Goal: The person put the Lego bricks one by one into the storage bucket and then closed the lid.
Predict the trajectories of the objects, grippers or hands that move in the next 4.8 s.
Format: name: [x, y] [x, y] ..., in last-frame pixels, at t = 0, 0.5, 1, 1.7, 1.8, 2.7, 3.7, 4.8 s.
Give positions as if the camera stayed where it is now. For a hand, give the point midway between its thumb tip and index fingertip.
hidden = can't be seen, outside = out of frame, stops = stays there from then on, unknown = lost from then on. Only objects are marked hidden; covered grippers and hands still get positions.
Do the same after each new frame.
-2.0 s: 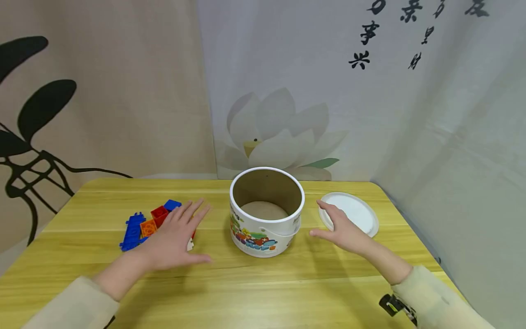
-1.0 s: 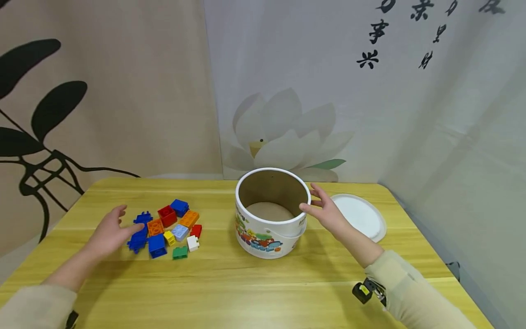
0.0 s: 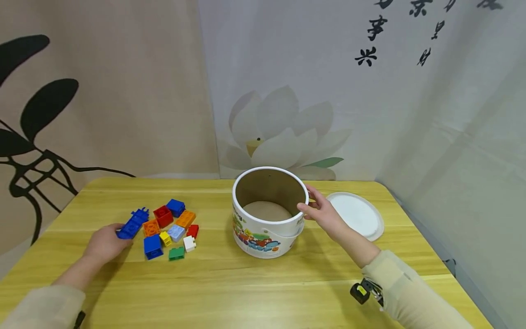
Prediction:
long blue Lego chassis piece: [133, 224] [124, 219] [133, 201] [179, 179] [187, 177] [246, 178] [278, 211] [278, 211]
left hand: [122, 234] [114, 225] [125, 207] [170, 186] [177, 183] [237, 181] [191, 175] [152, 241]

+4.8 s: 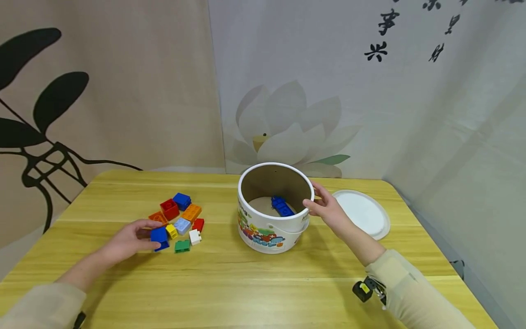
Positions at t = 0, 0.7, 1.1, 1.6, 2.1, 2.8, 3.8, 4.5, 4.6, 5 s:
blue square Lego brick: [159, 239] [157, 236] [159, 222] [174, 199] [206, 180] [250, 181] hidden hidden hidden hidden
left hand: [158, 234] [155, 235] [157, 219] [171, 196] [203, 177] [246, 178] [232, 172] [162, 191] [159, 194] [149, 207]

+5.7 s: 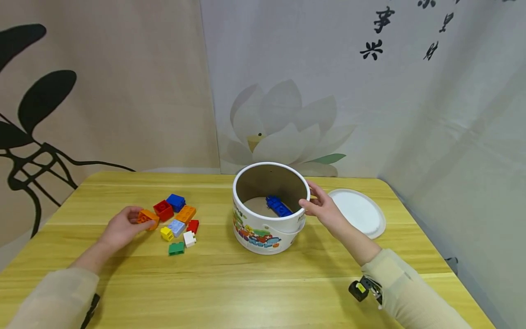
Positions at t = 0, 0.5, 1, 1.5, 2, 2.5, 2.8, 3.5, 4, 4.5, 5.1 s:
orange square Lego brick: [149, 219] [145, 217] [146, 198] [168, 174] [206, 165] [246, 171] [256, 177] hidden hidden hidden hidden
left hand: [145, 216] [141, 212] [141, 195] [161, 171] [199, 161] [240, 168] [251, 173] [229, 166] [174, 173] [158, 198] [155, 206]

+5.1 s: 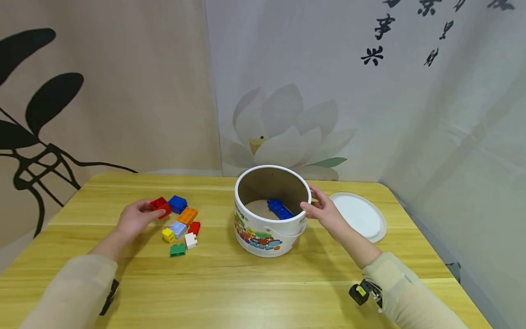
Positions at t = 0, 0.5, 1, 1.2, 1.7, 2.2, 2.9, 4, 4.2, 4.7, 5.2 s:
red square Lego brick: [161, 207] [164, 188] [203, 169] [221, 166] [261, 176] [265, 210] stops
blue square Lego brick: [178, 205] [178, 205] [178, 205] [178, 205] [178, 205] [178, 205] [178, 205] [180, 194] [184, 190] [201, 177] [224, 172]
left hand: [157, 207] [160, 186] [198, 168] [217, 164] [256, 174] [235, 165] [175, 188] [172, 189] [175, 183] [192, 170] [216, 166]

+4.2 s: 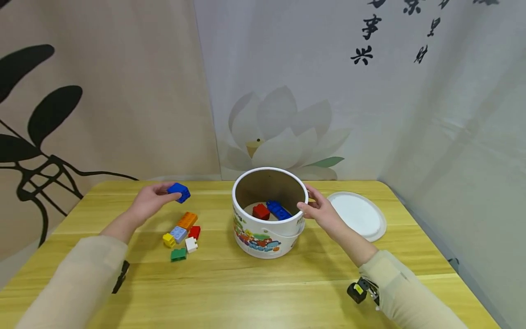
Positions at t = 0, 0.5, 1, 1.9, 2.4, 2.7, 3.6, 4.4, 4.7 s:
blue square Lego brick: [179, 193] [194, 180] [217, 173] [253, 215] stops
small yellow Lego brick: [169, 240] [169, 240] [169, 240] [169, 240] [169, 240] [169, 240] [165, 234] [172, 209] [184, 195]
left hand: [174, 187] [189, 174] [212, 169] [246, 179] [189, 203] [169, 217] [164, 229] [170, 204] [180, 189]

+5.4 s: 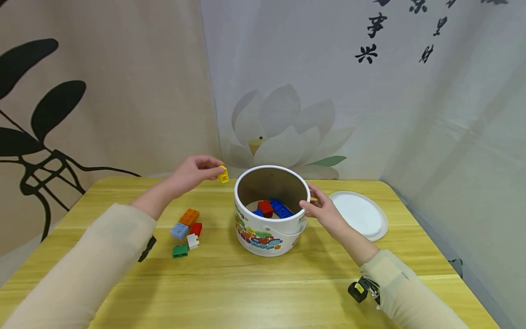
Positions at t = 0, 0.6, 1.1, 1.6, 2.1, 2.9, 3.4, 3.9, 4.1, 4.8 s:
small yellow Lego brick: [223, 174] [252, 180] hidden hidden hidden hidden hidden hidden hidden hidden
long orange Lego brick: [189, 218] [189, 218] [189, 218] [189, 218] [189, 218] [195, 210] [192, 193] [189, 183] [191, 180] [216, 172]
left hand: [219, 169] [248, 175] [232, 169] [194, 188] [186, 211] [190, 209] [186, 193] [184, 181] [186, 178] [211, 170]

